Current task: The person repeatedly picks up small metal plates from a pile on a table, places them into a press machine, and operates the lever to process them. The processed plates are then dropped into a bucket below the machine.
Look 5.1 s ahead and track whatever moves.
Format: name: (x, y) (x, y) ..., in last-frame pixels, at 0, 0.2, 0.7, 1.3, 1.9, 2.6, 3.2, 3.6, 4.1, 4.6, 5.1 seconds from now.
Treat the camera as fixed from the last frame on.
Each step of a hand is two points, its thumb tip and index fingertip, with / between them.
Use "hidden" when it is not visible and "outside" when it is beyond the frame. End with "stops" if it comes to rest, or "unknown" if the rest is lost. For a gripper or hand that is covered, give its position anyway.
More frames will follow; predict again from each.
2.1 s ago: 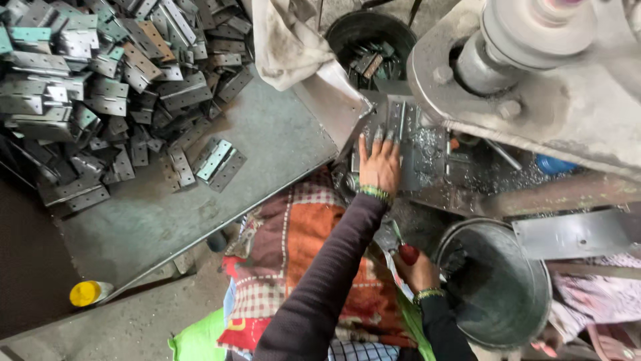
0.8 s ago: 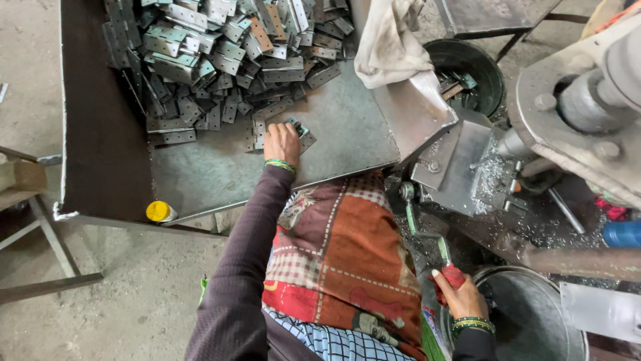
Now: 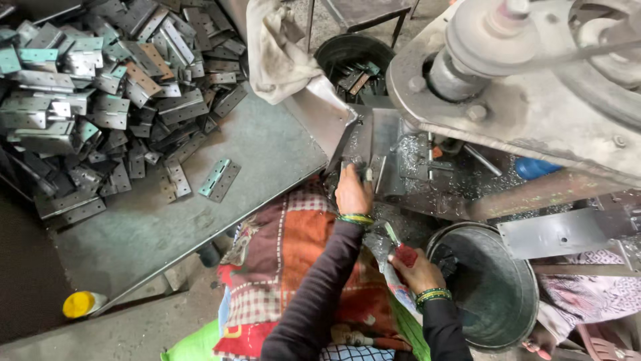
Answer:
teal-tinted steel hinge: (364, 172) (380, 177) (384, 162) (386, 151) (386, 144) (388, 133) (387, 188) (392, 168) (383, 170) (384, 161) (386, 149)
left hand: (369, 174)/(359, 167) (376, 186)/(365, 173) (391, 184)/(381, 165) (383, 177)/(382, 161) (381, 171)/(382, 147) (382, 157)/(384, 143) (384, 204)/(382, 186) (388, 181)/(387, 167) (393, 186)/(378, 165) (384, 187)/(380, 170) (381, 174)/(380, 155)

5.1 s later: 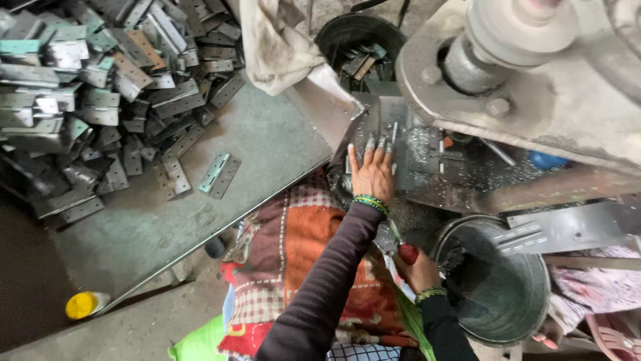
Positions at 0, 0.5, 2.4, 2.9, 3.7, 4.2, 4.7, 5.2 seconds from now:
crank lever with red grip: (408, 253) (409, 252) hidden hidden (415, 237) (410, 243) stops
teal and grey steel hinge: (219, 175) (219, 175) (219, 175) (219, 175) (217, 160) (237, 183) (261, 176) (388, 175)
left hand: (388, 165)/(387, 144) (386, 158)/(386, 137) (223, 184)/(220, 182) (241, 176)/(230, 173) (238, 161)/(219, 146) (238, 177)/(222, 164) (256, 180)/(265, 167) (393, 195)/(396, 168)

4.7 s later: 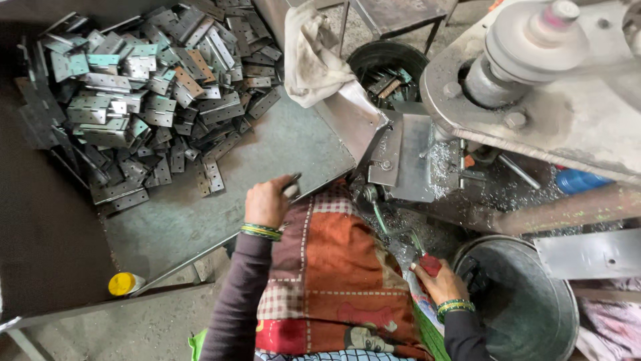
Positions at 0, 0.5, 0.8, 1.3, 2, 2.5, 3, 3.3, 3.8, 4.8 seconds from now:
teal and grey steel hinge: (291, 183) (411, 191) (411, 177) (418, 173) (417, 173) (417, 172) (416, 174) (416, 172) (416, 166) (417, 150)
left hand: (285, 188)/(295, 176) (415, 212)/(419, 186) (414, 195)/(407, 175) (414, 197)/(411, 174) (412, 195)/(410, 180) (416, 201)/(410, 181) (413, 200)/(410, 184) (414, 204)/(409, 180) (413, 190)/(411, 174) (409, 177)/(410, 159)
right hand: (413, 267)/(435, 264) (414, 268)/(434, 267) (424, 268)/(445, 268) (416, 274)/(429, 272) (422, 271)/(444, 269) (418, 272)/(432, 269) (412, 273)/(427, 271) (424, 271)/(447, 270) (423, 274)/(438, 275) (412, 273)/(425, 271)

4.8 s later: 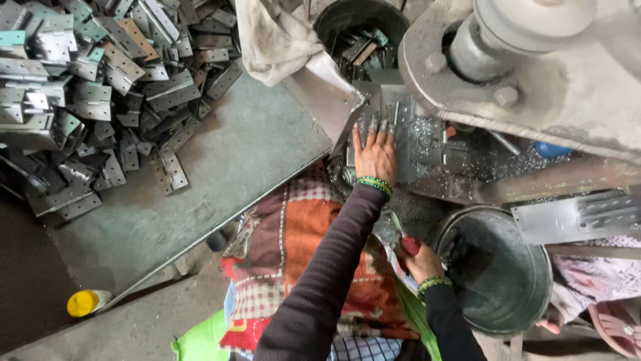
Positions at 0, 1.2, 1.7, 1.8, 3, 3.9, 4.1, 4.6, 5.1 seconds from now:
crank lever with red grip: (410, 246) (416, 232) (416, 234) (415, 233) (409, 243) (421, 236) (408, 245) (413, 243) (419, 236)
teal and grey steel hinge: (396, 119) (400, 174) (393, 153) (392, 152) (395, 141) (396, 123) (397, 120) (397, 109) (394, 107)
left hand: (388, 149)/(389, 129) (385, 184)/(394, 173) (409, 181)/(412, 165) (406, 182)/(404, 163) (388, 172)/(388, 153) (390, 155)/(389, 133) (391, 152)/(389, 133) (392, 148)/(389, 125) (328, 178)/(328, 168)
right hand: (395, 245)/(408, 240) (400, 237)/(426, 233) (401, 239)/(424, 235) (400, 240)/(422, 237) (393, 247)/(405, 245) (406, 244)/(424, 243) (396, 247)/(411, 241) (398, 245)/(415, 242) (403, 241)/(419, 242)

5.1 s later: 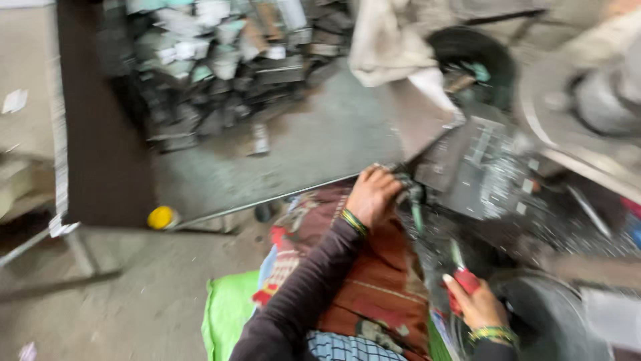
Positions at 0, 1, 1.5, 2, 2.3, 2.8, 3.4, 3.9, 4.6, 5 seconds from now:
brownish steel hinge: (257, 139) (279, 156) (275, 182) (454, 185) (445, 183) (389, 172) (335, 148) (456, 186) (471, 186) (472, 179)
left hand: (393, 191)/(396, 182) (290, 163)/(279, 146) (275, 179)/(270, 167) (434, 203)/(459, 186) (443, 217)/(463, 205) (377, 164)/(369, 145) (334, 149)/(330, 140) (436, 202)/(451, 186) (467, 201)/(461, 182) (458, 207)/(461, 186)
right hand: (447, 279)/(462, 287) (454, 281)/(454, 269) (445, 281)/(456, 270) (444, 277)/(467, 283) (446, 280)/(468, 282) (447, 276)/(471, 279) (444, 277)/(468, 280) (441, 278)/(458, 281) (444, 283)/(467, 287) (448, 285)/(468, 291)

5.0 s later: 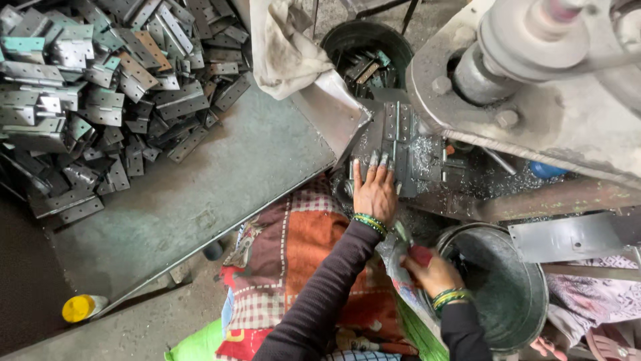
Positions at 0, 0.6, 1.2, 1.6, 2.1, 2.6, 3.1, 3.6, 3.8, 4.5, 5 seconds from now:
crank lever with red grip: (420, 255) (420, 256) (417, 257) (408, 261) (407, 263) (411, 263) (419, 260) (416, 256) (416, 252) stops
brownish steel hinge: (394, 160) (396, 162) (395, 156) (397, 147) (398, 147) (396, 138) (399, 130) (397, 133) (395, 174) (395, 167) (388, 173)
left hand: (391, 188)/(388, 167) (390, 188)/(389, 168) (389, 186)/(390, 168) (391, 175)/(390, 160) (388, 177)/(389, 159) (389, 166)/(391, 145) (391, 156)/(393, 140) (403, 162)/(390, 141) (396, 201)/(388, 174) (398, 182)/(399, 166) (380, 177)/(380, 170)
right hand: (404, 259)/(422, 258) (402, 260)/(419, 256) (399, 260)/(413, 258) (393, 261)/(406, 258) (392, 263)/(407, 258) (397, 262)/(411, 260) (403, 264)/(416, 268) (401, 262)/(417, 260) (399, 255)/(419, 253) (398, 253)/(419, 249) (398, 254)/(415, 255)

